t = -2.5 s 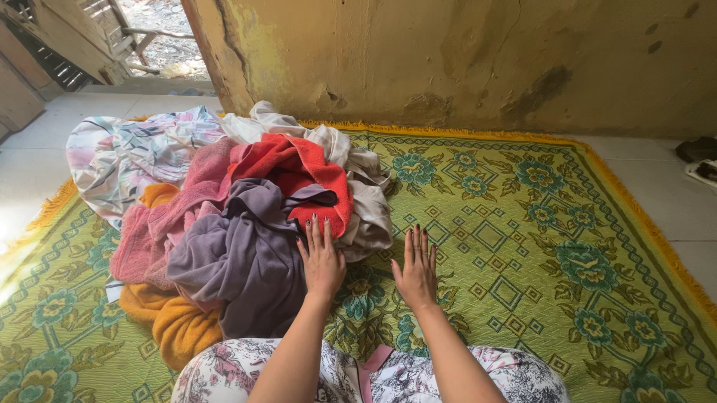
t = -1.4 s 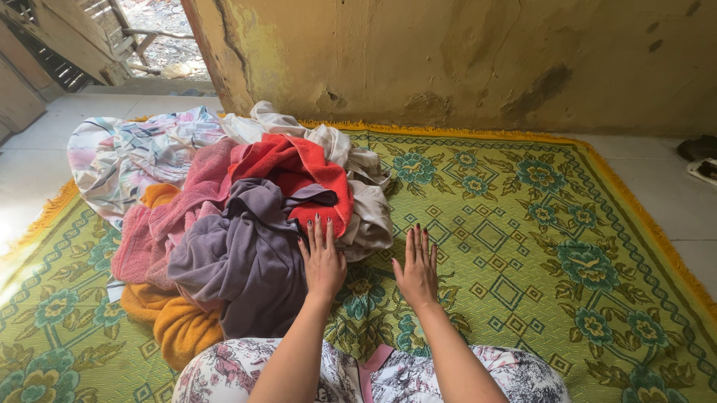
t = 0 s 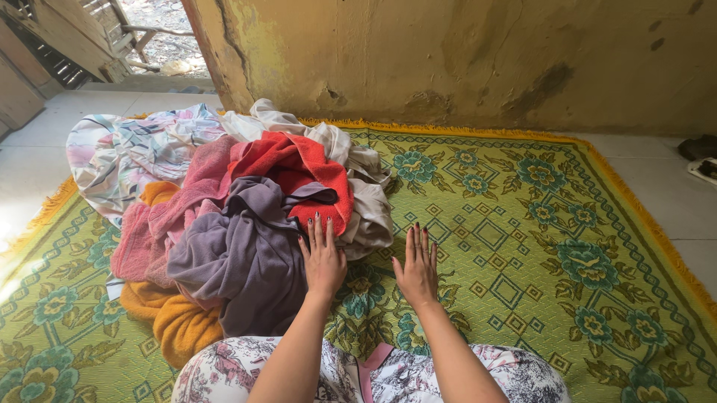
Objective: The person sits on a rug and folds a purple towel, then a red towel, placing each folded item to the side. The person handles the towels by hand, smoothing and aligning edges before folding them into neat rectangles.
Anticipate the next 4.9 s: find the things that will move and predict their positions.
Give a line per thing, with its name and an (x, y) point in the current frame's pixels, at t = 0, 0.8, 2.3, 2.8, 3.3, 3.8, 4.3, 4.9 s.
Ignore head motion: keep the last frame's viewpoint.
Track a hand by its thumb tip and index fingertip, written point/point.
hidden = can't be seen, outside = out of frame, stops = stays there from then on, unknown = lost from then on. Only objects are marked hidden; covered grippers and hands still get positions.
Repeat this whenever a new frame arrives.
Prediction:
purple towel with dark trim: (247, 255) (242, 252) (341, 240) (350, 251) (372, 266) (369, 251) (389, 265) (383, 273)
left hand: (341, 252)/(326, 220) (287, 233)/(263, 220) (377, 261)/(378, 248) (333, 255)/(331, 237) (345, 264)/(346, 261) (370, 303)/(361, 278) (373, 295)/(386, 281) (366, 297)/(372, 271)
right hand: (394, 257)/(413, 228) (394, 257)/(410, 229) (384, 263)/(387, 239) (426, 246)/(425, 242) (480, 256)/(481, 248) (376, 277)/(373, 263) (430, 255)/(427, 240) (388, 259)/(391, 253)

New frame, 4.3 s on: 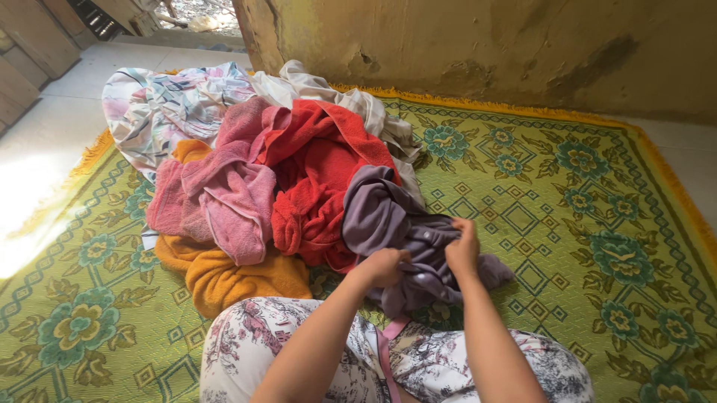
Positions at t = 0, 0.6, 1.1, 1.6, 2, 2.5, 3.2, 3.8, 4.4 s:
purple towel with dark trim: (412, 243) (406, 250) (426, 238) (416, 250) (414, 246) (402, 255) (399, 240) (424, 236) (419, 178)
left hand: (394, 271)/(408, 259) (387, 273)/(395, 248) (404, 249)/(396, 243) (379, 225)/(397, 214) (372, 227)/(372, 216) (393, 216)/(394, 210) (361, 191)/(366, 182) (296, 195)/(303, 188) (253, 109)/(256, 104)
right hand: (454, 237)/(452, 222) (411, 237)/(414, 232) (454, 187)/(441, 184) (422, 213)/(423, 208) (433, 192)/(434, 176) (419, 212)/(414, 202) (418, 272)/(413, 239) (651, 212)/(639, 208) (615, 168)/(625, 144)

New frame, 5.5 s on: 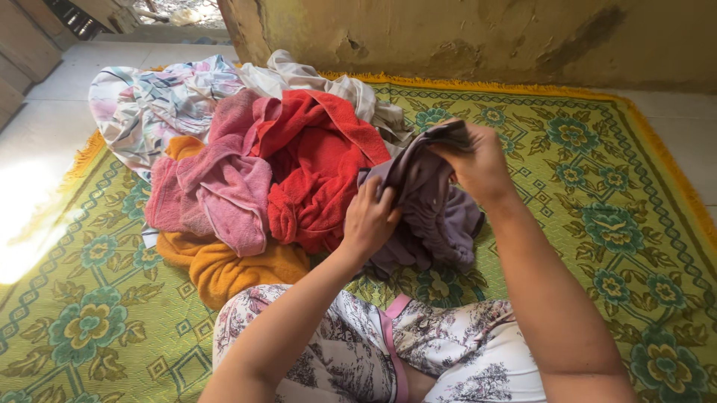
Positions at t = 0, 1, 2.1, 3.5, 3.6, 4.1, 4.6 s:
purple towel with dark trim: (426, 207) (397, 211) (402, 247) (408, 238) (408, 238) (407, 242) (402, 231)
left hand: (397, 207)/(390, 190) (338, 181)/(328, 174) (382, 224)/(379, 216) (357, 225)/(360, 216) (356, 226)/(362, 219) (362, 225)/(363, 222) (320, 191)/(318, 183)
right hand: (431, 145)/(428, 140) (542, 169)/(547, 164) (430, 220)/(433, 214) (459, 201)/(463, 196) (459, 202)/(463, 196) (459, 204)/(462, 199) (489, 197)/(489, 189)

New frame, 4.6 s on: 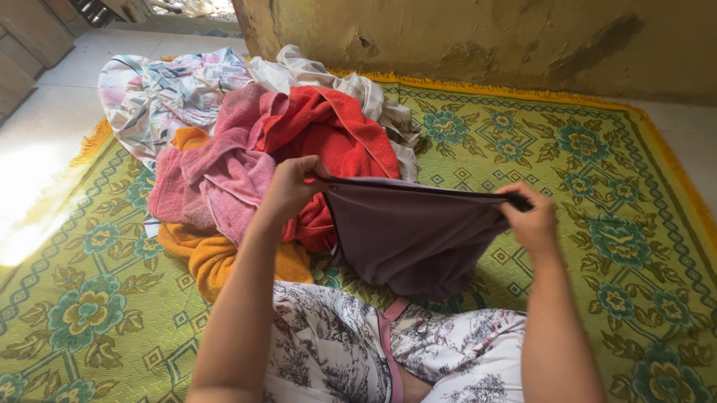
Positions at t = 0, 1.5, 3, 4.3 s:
purple towel with dark trim: (409, 233) (415, 225) (408, 211) (466, 156)
left hand: (329, 189)/(327, 181) (411, 215)/(414, 199) (322, 162)/(332, 141) (465, 92)/(457, 83)
right hand: (498, 203)/(499, 195) (429, 217)/(421, 205) (559, 167)/(547, 160) (429, 222)/(436, 198)

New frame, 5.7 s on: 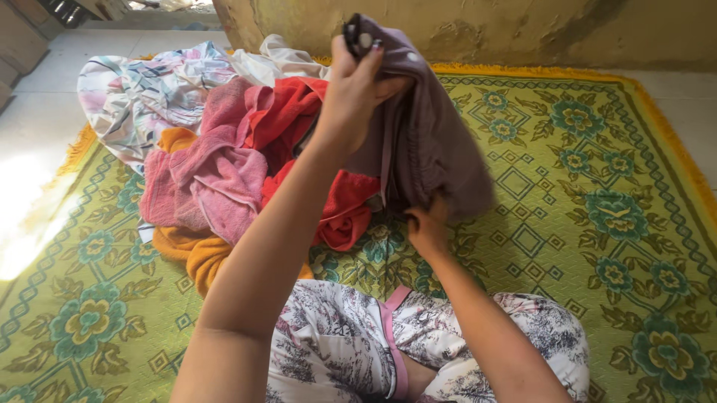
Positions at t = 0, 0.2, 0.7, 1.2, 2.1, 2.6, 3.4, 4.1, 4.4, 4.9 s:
purple towel with dark trim: (426, 134) (411, 142) (404, 143) (401, 154) (430, 167) (422, 240) (424, 240) (422, 240) (421, 242) (405, 229)
red towel: (294, 151) (294, 151) (294, 151) (294, 151) (294, 151) (294, 151) (304, 135) (288, 106) (300, 118) (300, 118)
left hand: (374, 50)/(367, 42) (392, 52)/(385, 46) (367, 63)/(361, 54) (239, 108)/(232, 98) (288, 215)/(294, 209) (337, 296)/(340, 284) (354, 196)/(364, 179) (314, 182)/(316, 169) (352, 195)/(349, 195) (335, 211)/(340, 213)
right hand: (410, 221)/(408, 209) (398, 221)/(408, 201) (398, 209)/(411, 210) (534, 145)/(537, 140) (562, 157)/(551, 151) (493, 246)/(484, 245) (488, 248)/(482, 246) (494, 245)/(486, 243) (494, 240)/(486, 236) (516, 207)/(511, 195)

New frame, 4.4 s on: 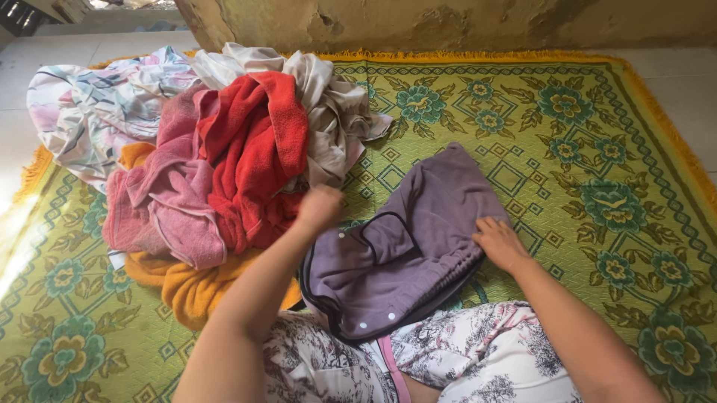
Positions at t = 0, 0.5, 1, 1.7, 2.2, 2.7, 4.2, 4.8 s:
purple towel with dark trim: (409, 249) (391, 239) (383, 91) (404, 211) (406, 193) (409, 194) (417, 217) (425, 259)
left hand: (334, 206)/(331, 205) (317, 229)/(322, 230) (293, 132)/(312, 125) (358, 269)/(360, 278) (363, 222)/(378, 231) (370, 228)/(384, 234) (360, 263)/(370, 248) (348, 309)/(375, 310)
right hand: (483, 242)/(474, 238) (503, 209)/(497, 196) (555, 25)/(553, 3) (436, 240)/(450, 246) (441, 219)/(433, 221) (445, 209)/(444, 206) (494, 248)/(492, 227) (544, 268)/(534, 267)

